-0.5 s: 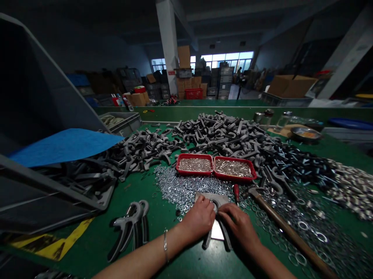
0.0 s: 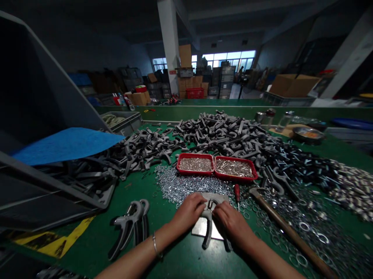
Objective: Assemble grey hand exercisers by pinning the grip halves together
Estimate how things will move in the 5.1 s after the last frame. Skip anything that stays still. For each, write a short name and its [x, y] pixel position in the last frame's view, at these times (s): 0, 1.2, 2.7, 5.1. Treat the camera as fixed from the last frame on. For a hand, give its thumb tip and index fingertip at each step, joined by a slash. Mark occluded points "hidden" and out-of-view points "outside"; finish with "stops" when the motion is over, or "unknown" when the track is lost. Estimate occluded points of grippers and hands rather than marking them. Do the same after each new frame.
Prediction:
assembled grey and black hand exerciser: [214, 219] [216, 218] [214, 219] [130, 222]
claw hammer with wooden handle: [284, 226] hidden [252, 227] [247, 230]
left hand: [205, 204]/[208, 204] [192, 163]/[191, 160] [214, 196]/[214, 200] [146, 174]/[148, 171]

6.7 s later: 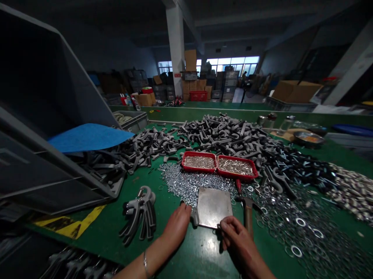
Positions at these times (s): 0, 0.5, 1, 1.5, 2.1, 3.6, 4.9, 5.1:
grey grip half with slotted head: [193, 218] [193, 231] [201, 233] [204, 240] [217, 233] [216, 221] [216, 218] [218, 222]
small metal coil spring: [220, 226] [219, 227] [220, 232] [227, 229] [229, 225] [209, 210] [208, 198] [209, 203]
adjusting screw with black knob: hidden hidden hidden hidden hidden hidden [247, 212] [233, 225]
left hand: [184, 218]/[191, 217] [184, 232]/[193, 227] [214, 233]/[210, 235] [210, 247]/[213, 228] [227, 241]/[223, 224] [221, 212]/[221, 212] [215, 197]/[219, 205] [219, 204]/[223, 214]
right hand: [223, 223]/[223, 227] [219, 226]/[219, 227] [219, 233]/[218, 238] [228, 230]/[226, 229] [227, 225]/[226, 222] [227, 232]/[226, 225] [261, 217]/[257, 210] [241, 236]/[235, 228]

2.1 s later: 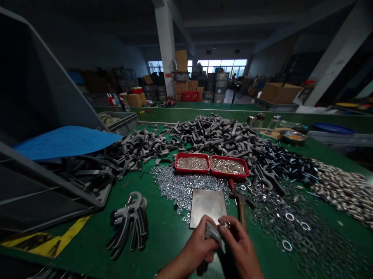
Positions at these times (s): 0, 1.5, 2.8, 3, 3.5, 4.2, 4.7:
grey grip half with slotted head: [212, 234] [210, 223] [210, 219] [212, 224] [207, 222] [206, 223] [207, 230]
small metal coil spring: [224, 226] [203, 212] [201, 199] [203, 205] [203, 207] [204, 212] [205, 221]
adjusting screw with black knob: hidden hidden [240, 210] [227, 225] [215, 222] [214, 227] [214, 235]
left hand: [222, 243]/[218, 225] [215, 214]/[215, 213] [209, 199]/[213, 206] [212, 206]/[217, 215] [209, 211]/[209, 215] [207, 214]/[208, 218] [211, 224]/[210, 226]
right hand: [221, 226]/[221, 223] [221, 234]/[220, 227] [254, 215]/[250, 209] [235, 236]/[229, 229] [220, 225]/[217, 228] [209, 231]/[211, 247] [217, 225]/[210, 257]

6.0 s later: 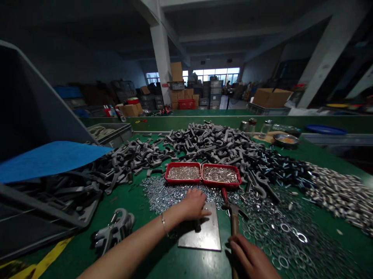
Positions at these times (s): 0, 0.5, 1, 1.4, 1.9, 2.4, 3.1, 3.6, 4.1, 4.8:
claw hammer with wooden handle: [235, 239] [236, 238] [247, 240] [238, 233] [237, 230] [235, 228] [240, 232] stops
grey grip half with slotted head: [195, 218] [193, 218] [193, 219] [196, 218] [197, 219] [196, 220] [205, 223] [209, 227] [215, 232] [211, 265]
grey grip half with curved hook: hidden hidden hidden hidden hidden hidden hidden hidden [187, 139] [195, 256]
small metal coil spring: hidden [204, 212] [204, 213] [205, 213] hidden hidden [216, 217] hidden hidden [211, 237]
left hand: [209, 207]/[206, 201] [217, 173]/[214, 170] [199, 202]/[198, 204] [198, 207]/[196, 210] [199, 210]/[197, 210] [198, 232]/[196, 197] [206, 238]/[197, 207] [191, 154]/[191, 150] [189, 145]/[187, 143] [198, 235]/[203, 242]
right hand: [229, 242]/[226, 244] [233, 240]/[237, 227] [241, 234]/[235, 235] [229, 232]/[226, 231] [228, 226]/[227, 232] [221, 220]/[223, 230] [215, 217]/[212, 211] unknown

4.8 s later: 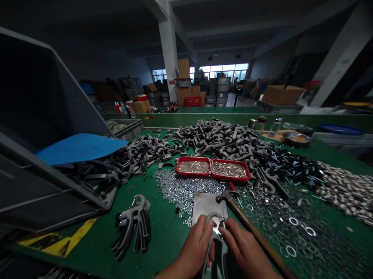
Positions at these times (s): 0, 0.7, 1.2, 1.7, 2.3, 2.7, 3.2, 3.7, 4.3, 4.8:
claw hammer with wooden handle: [252, 229] [252, 229] [252, 229] [252, 229] [252, 229] [252, 229] [252, 229] [252, 229] [252, 229] [248, 216]
grey grip half with slotted head: [223, 246] [227, 253] [210, 225] [209, 220] [209, 220] [209, 220] [209, 220] [209, 219] [210, 221] [212, 221]
grey grip half with curved hook: [210, 236] [218, 245] [203, 212] [203, 203] [203, 203] [203, 203] [203, 203] [205, 203] [205, 199] [210, 203]
small metal coil spring: [222, 223] [235, 247] [216, 205] [216, 206] [216, 206] [216, 206] [216, 206] [215, 205] hidden hidden
left hand: [212, 220]/[215, 227] [229, 270]/[224, 235] [216, 214]/[210, 202] [220, 166]/[221, 167] [222, 169]/[220, 168] [221, 168]/[217, 166] [222, 169]/[221, 169] [203, 203]/[204, 206] [205, 203]/[206, 205] [210, 209]/[211, 211]

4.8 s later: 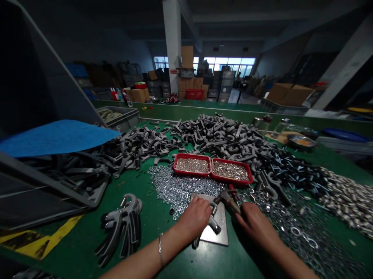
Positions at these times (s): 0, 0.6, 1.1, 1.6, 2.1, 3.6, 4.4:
claw hammer with wooden handle: [248, 221] [240, 235] [267, 233] [255, 232] [255, 232] [255, 232] hidden
red-handled pick tool: [233, 191] [233, 191] [233, 191] [235, 187] [219, 195] [209, 200] hidden
grey grip half with slotted head: [209, 225] [208, 224] [202, 221] stops
grey grip half with curved hook: [209, 207] [205, 209] [216, 224] [214, 223] [214, 225] [215, 231] [214, 220]
adjusting screw with black knob: [216, 229] hidden hidden hidden hidden hidden [193, 210]
left hand: [209, 213]/[209, 215] [204, 228]/[202, 201] [205, 211]/[203, 196] [202, 224]/[202, 211] [202, 223]/[202, 212] [203, 221]/[203, 212] [190, 163]/[188, 158]
right hand: [239, 215]/[241, 218] [226, 222]/[227, 226] [250, 209]/[252, 216] [234, 192]/[237, 192] [213, 196]/[215, 199] [208, 208]/[208, 209] [208, 171]/[208, 174]

